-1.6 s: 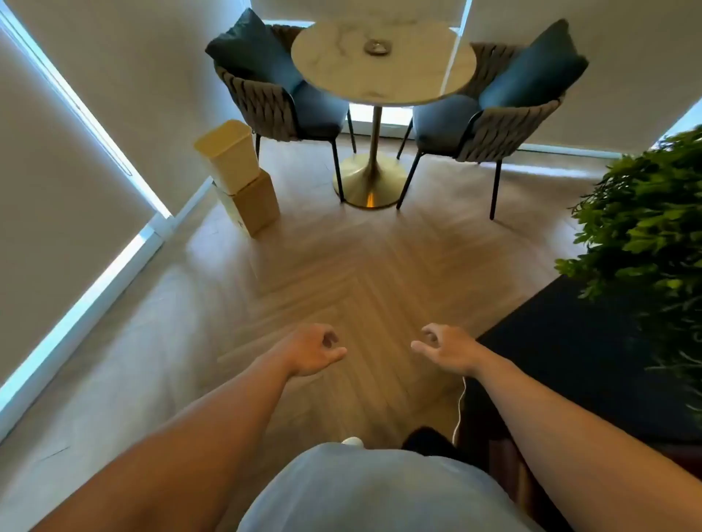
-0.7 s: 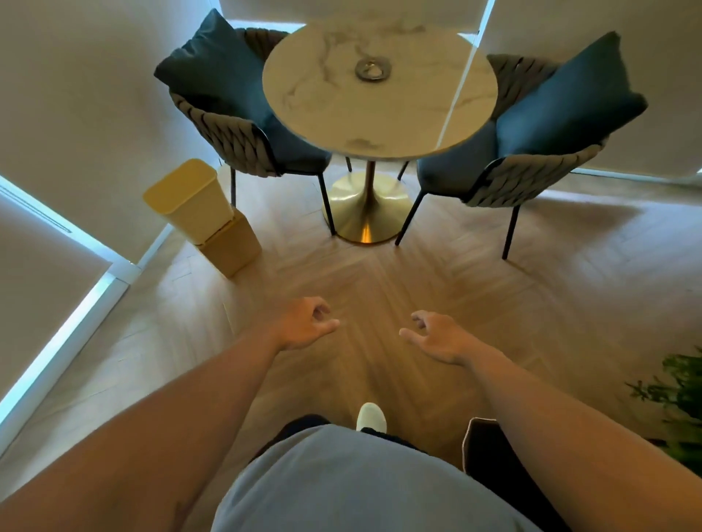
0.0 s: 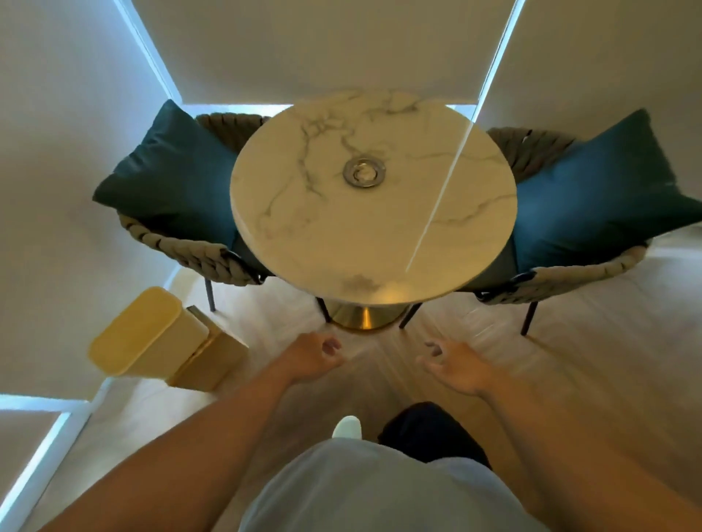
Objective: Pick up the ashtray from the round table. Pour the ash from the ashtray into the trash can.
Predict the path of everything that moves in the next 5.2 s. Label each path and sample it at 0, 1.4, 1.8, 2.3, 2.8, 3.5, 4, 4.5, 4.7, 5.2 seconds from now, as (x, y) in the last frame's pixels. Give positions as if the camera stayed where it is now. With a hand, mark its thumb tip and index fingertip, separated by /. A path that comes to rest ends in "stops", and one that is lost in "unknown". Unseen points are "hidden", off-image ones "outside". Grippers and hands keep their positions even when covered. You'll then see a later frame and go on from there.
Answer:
round metal ashtray: (364, 171) (364, 168) (364, 170) (355, 162) (319, 168) (183, 269) (53, 326) (114, 318) (130, 317) (143, 317)
left hand: (345, 358)/(340, 350) (360, 176)/(345, 160) (364, 181)/(352, 164) (352, 179)/(343, 146) (323, 187)/(299, 148) (209, 286)/(146, 260) (60, 350)/(4, 317) (122, 333)/(82, 311) (136, 332)/(104, 312) (136, 344)/(100, 321)
right hand: (414, 358)/(423, 341) (383, 165)/(384, 170) (378, 162)/(378, 171) (376, 157)/(375, 167) (341, 154)/(340, 173) (195, 237)/(202, 258) (91, 299)/(85, 314) (134, 298)/(140, 309) (147, 299)/(150, 309) (156, 300)/(156, 309)

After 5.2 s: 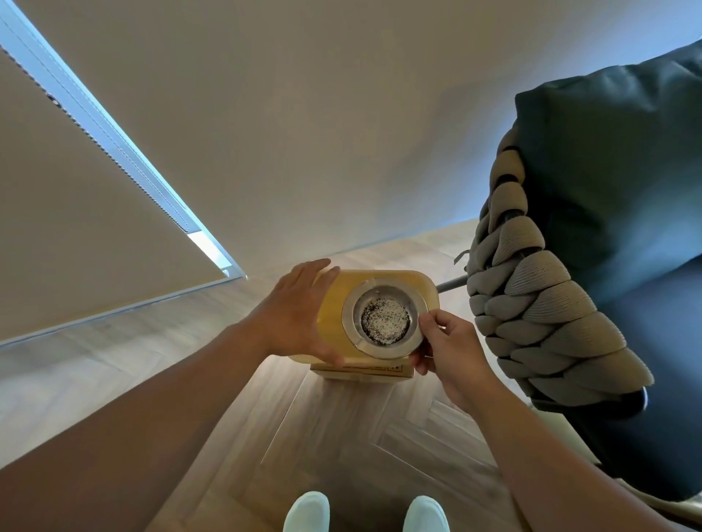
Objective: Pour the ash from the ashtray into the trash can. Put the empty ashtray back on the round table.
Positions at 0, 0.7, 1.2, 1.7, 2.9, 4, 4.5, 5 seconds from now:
round metal ashtray: (384, 318) (387, 313) (385, 304) (377, 292) (364, 309) (397, 312) outside hidden
left hand: (348, 365)/(338, 268) (336, 367)/(324, 262) (335, 366)/(322, 263) (335, 365)/(320, 262) (334, 366)/(321, 265) (362, 296)/(366, 287) outside unknown
right hand: (422, 316)/(409, 329) (423, 310)/(410, 321) (418, 304)/(406, 314) (408, 295)/(406, 306) (396, 332)/(395, 324) (438, 325)/(425, 341) unknown

